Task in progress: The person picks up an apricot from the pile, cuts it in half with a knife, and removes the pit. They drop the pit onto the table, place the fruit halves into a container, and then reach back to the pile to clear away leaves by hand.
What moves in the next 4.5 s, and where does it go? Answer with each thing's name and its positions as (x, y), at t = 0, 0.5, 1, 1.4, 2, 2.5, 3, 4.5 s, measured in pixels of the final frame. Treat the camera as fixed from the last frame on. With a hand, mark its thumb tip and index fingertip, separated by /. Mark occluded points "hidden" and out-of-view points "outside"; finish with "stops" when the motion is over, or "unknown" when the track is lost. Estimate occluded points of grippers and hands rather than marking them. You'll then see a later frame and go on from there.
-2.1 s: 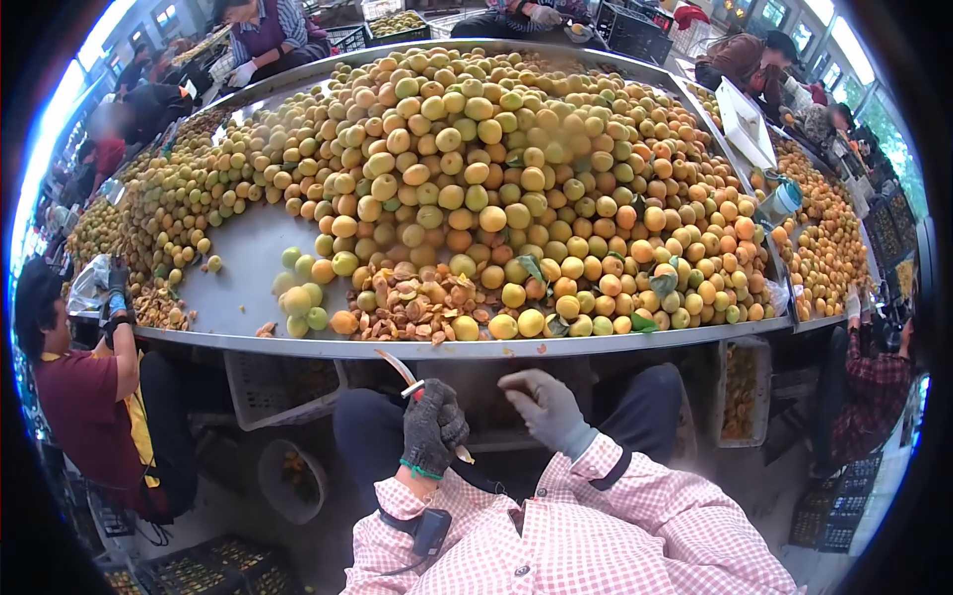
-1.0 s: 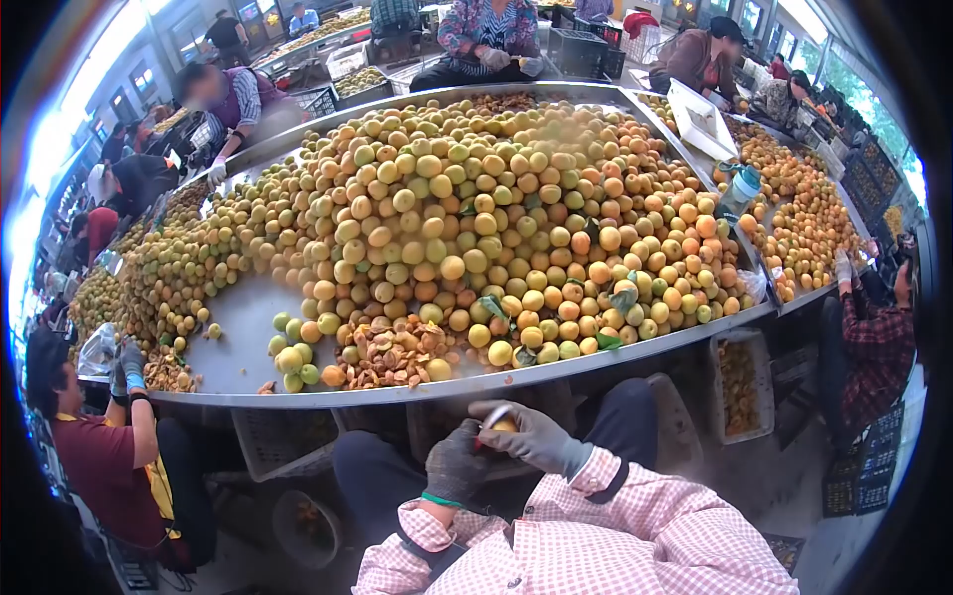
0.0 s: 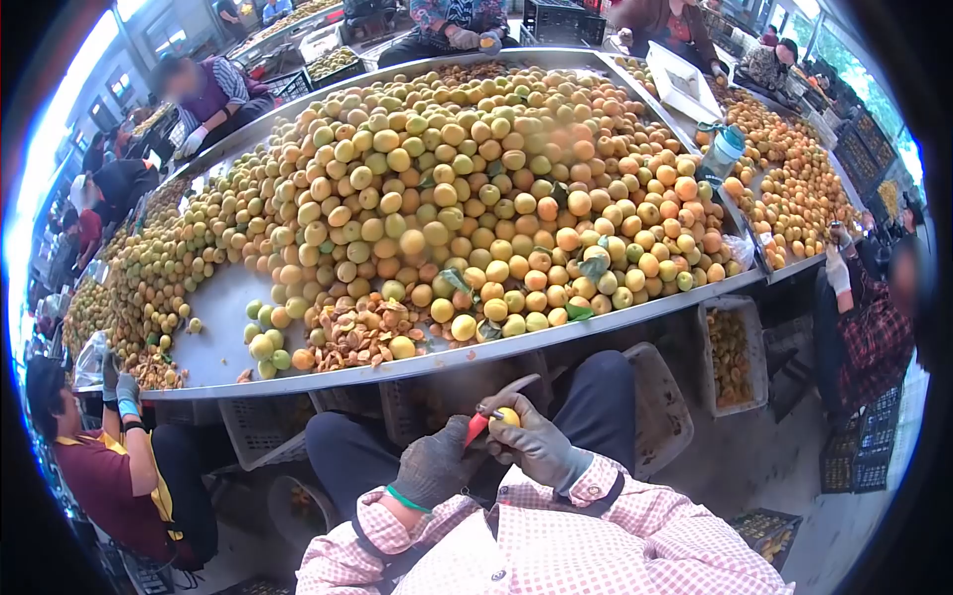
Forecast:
red-handled curved knife: (484, 416) (491, 421) (483, 440) (471, 435) (477, 453) (474, 436) (476, 431) (494, 414)
yellow-orange apricot: (505, 421) (521, 416) (512, 436) (504, 437) (503, 453) (502, 439) (530, 415) (526, 399)
left hand: (478, 452)/(468, 427) (495, 451)/(480, 427) (481, 465)/(474, 446) (479, 465)/(471, 442) (483, 482)/(482, 452) (496, 463)/(488, 433) (482, 452)/(470, 425) (491, 436)/(485, 417)
right hand: (495, 426)/(489, 407) (499, 445)/(502, 403) (489, 460)/(489, 429) (481, 464)/(484, 431) (480, 472)/(487, 442) (483, 459)/(491, 426) (518, 434)/(517, 394) (526, 404)/(503, 381)

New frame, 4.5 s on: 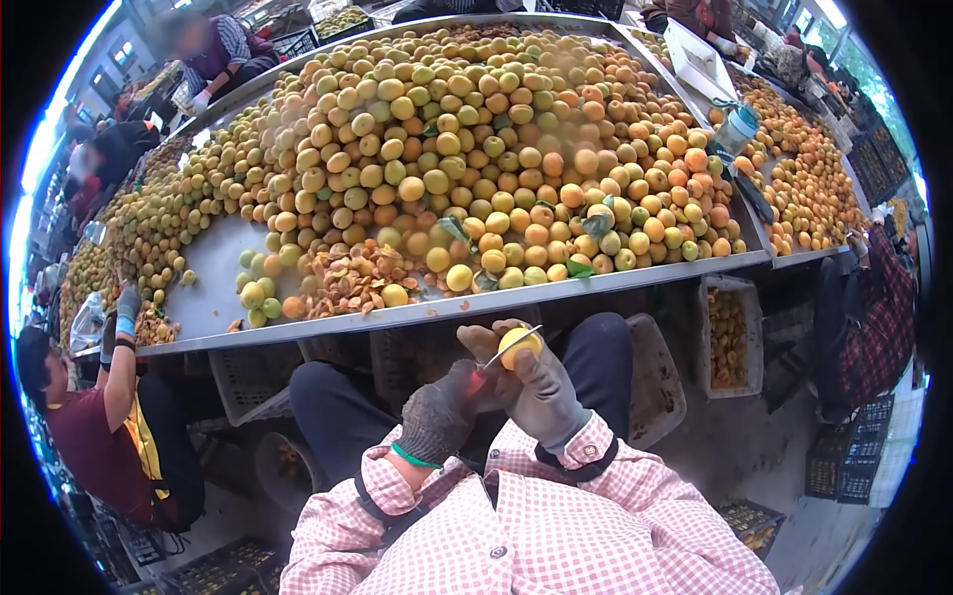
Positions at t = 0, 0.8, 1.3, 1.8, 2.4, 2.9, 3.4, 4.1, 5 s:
red-handled curved knife: (485, 367) (456, 379) (478, 387) (473, 389) (477, 366) (489, 379) (473, 406) (478, 391) (474, 390)
yellow-orange apricot: (520, 348) (527, 364) (532, 366) (520, 363) (514, 361) (523, 364) (514, 378) (500, 379) (501, 355)
left hand: (481, 390)/(475, 370) (462, 406)/(461, 377) (481, 409)/(477, 376) (465, 404)/(465, 382) (474, 382)/(474, 361) (508, 409)/(492, 373) (492, 426)/(487, 394) (495, 409)/(493, 392) (490, 404)/(479, 384)
right hand: (520, 354)/(497, 329) (504, 384)/(524, 338) (507, 383)/(519, 331) (490, 384)/(508, 332) (477, 373)/(506, 336) (495, 376)/(509, 339) (488, 407)/(496, 349) (464, 408)/(477, 338) (540, 325)/(491, 329)

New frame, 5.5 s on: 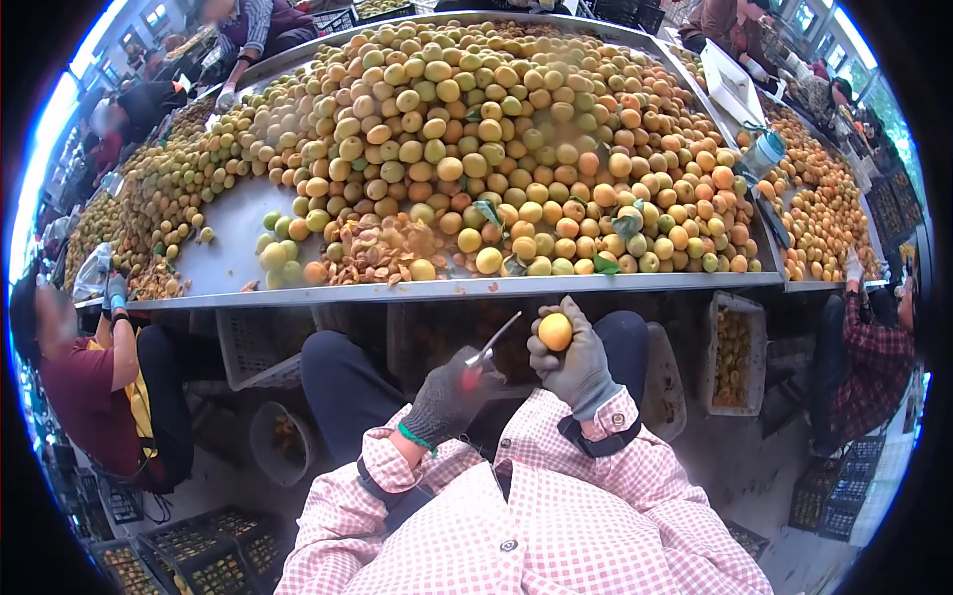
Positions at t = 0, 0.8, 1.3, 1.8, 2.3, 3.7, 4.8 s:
red-handled curved knife: (476, 361) (517, 351) (465, 333) (517, 363) (485, 338) (460, 307) (425, 298)
yellow-orange apricot: (555, 332) (518, 374) (505, 356) (513, 359) (520, 361) (491, 321) (493, 406)
left hand: (502, 385)/(485, 365) (540, 400)/(516, 330) (497, 337)/(512, 321) (535, 381)/(521, 311) (530, 358)/(527, 319) (480, 320)/(481, 318) (447, 313)/(478, 304)
right hand: (574, 300)/(547, 314) (513, 363)/(508, 348) (531, 326)/(518, 332) (509, 359)/(506, 331) (543, 339)/(534, 343) (496, 314)/(487, 317) (475, 393)/(478, 385)

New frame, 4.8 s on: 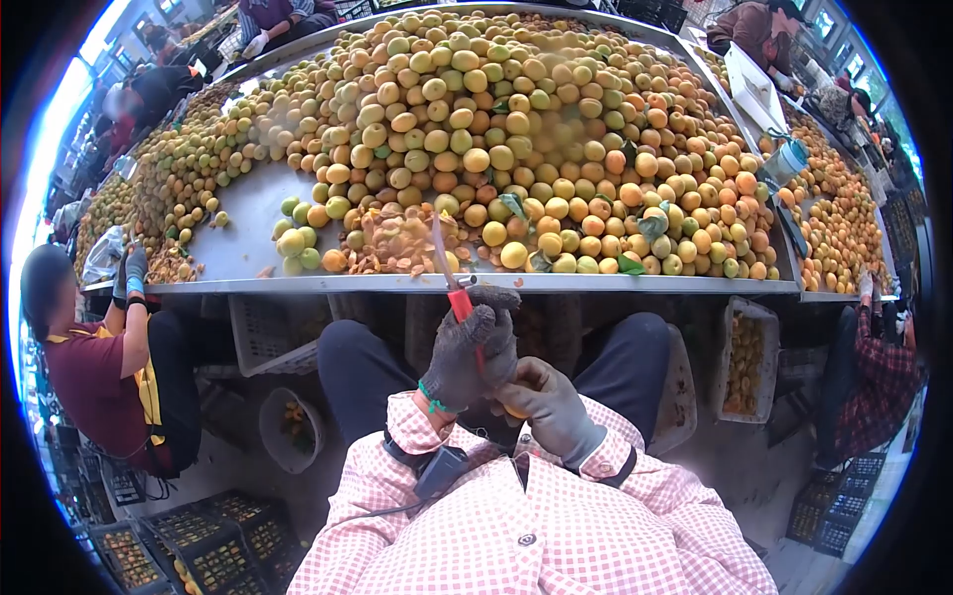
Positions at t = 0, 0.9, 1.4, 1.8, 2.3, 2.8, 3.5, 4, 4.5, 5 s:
red-handled curved knife: (456, 293) (434, 321) (435, 321) (421, 323) (424, 327) (434, 327) (429, 323) (443, 311) (388, 315) (372, 329)
yellow-orange apricot: (517, 405) (516, 402) (519, 402) (520, 398) (521, 394) (522, 398) (511, 397) (515, 388) (499, 361) hidden
left hand: (478, 310)/(509, 301) (461, 311)/(478, 330) (460, 310)/(479, 326) (444, 310)/(467, 330) (452, 317)/(468, 337) (462, 322)/(472, 340) (467, 322)/(478, 329) (455, 280)/(474, 306) (383, 284)/(410, 316) (372, 305)/(394, 323)
right hand: (500, 391)/(502, 382) (498, 416)/(497, 378) (502, 409)/(497, 384) (503, 405)/(497, 382) (504, 397)/(504, 380) (500, 406)/(500, 387) (485, 407)/(492, 373) (509, 388)/(497, 369) (494, 340)/(479, 344) (486, 327)/(474, 331)

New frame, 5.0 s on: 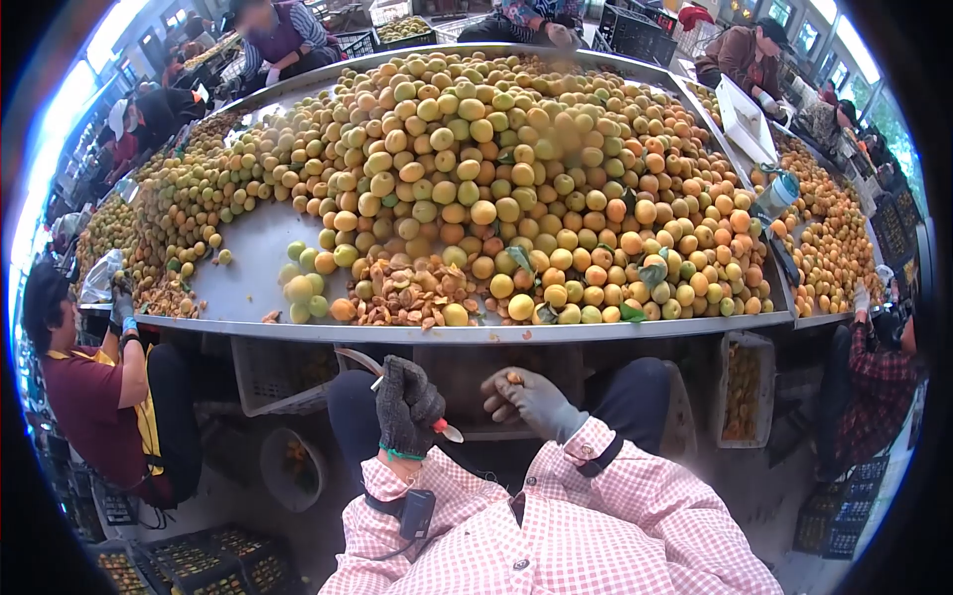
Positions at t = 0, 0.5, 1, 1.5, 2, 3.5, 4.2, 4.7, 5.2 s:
red-handled curved knife: (390, 384) (395, 372) (430, 367) (521, 393) (537, 408) (532, 396) (521, 441) (522, 448) (525, 420)
yellow apricot: (456, 315) (450, 311) (494, 324) (549, 386) (577, 411) (564, 407) (574, 425) (576, 427) (562, 414)
left hand: (389, 361)/(411, 378) (405, 354)/(416, 370) (452, 364)/(453, 367) (521, 428)/(515, 406) (534, 438)/(528, 421) (552, 426)/(532, 394) (534, 455)/(528, 432) (530, 456)/(527, 434) (529, 430)/(526, 405)
right hand: (498, 379)/(485, 382) (458, 314)/(451, 295) (506, 319)/(486, 302) (545, 366)/(537, 363) (597, 396)/(560, 390) (551, 417)/(553, 387) (560, 452)/(560, 409) (564, 450)/(563, 407) (537, 434)/(541, 388)

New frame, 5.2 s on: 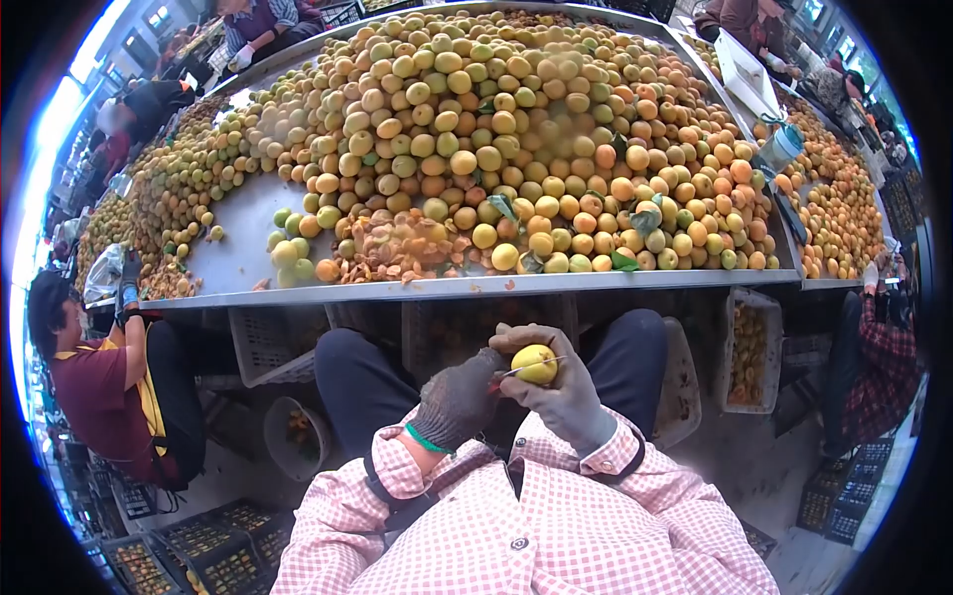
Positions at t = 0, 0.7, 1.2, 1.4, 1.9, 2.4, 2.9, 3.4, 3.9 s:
red-handled curved knife: (503, 375) (474, 372) (498, 373) (500, 378) (500, 387) (513, 365) (484, 361) (508, 360) (521, 386)
yellow apricot: (533, 366) (574, 341) (559, 352) (548, 363) (544, 377) (553, 326) (559, 322) (534, 361) (538, 389)
left hand: (507, 385)/(504, 358) (492, 382)/(483, 361) (509, 389)/(498, 367) (506, 394)/(495, 370) (502, 391)/(501, 366) (525, 375)/(510, 354) (503, 371)/(486, 360) (534, 389)/(512, 344) (542, 420)/(536, 350)
right hand: (509, 389)/(513, 338) (593, 342)/(582, 297) (530, 376)/(543, 330) (521, 388)/(532, 337) (511, 408)/(523, 361) (572, 321)/(542, 303) (579, 305)/(556, 301) (540, 340)/(525, 338) (534, 360)/(513, 364)

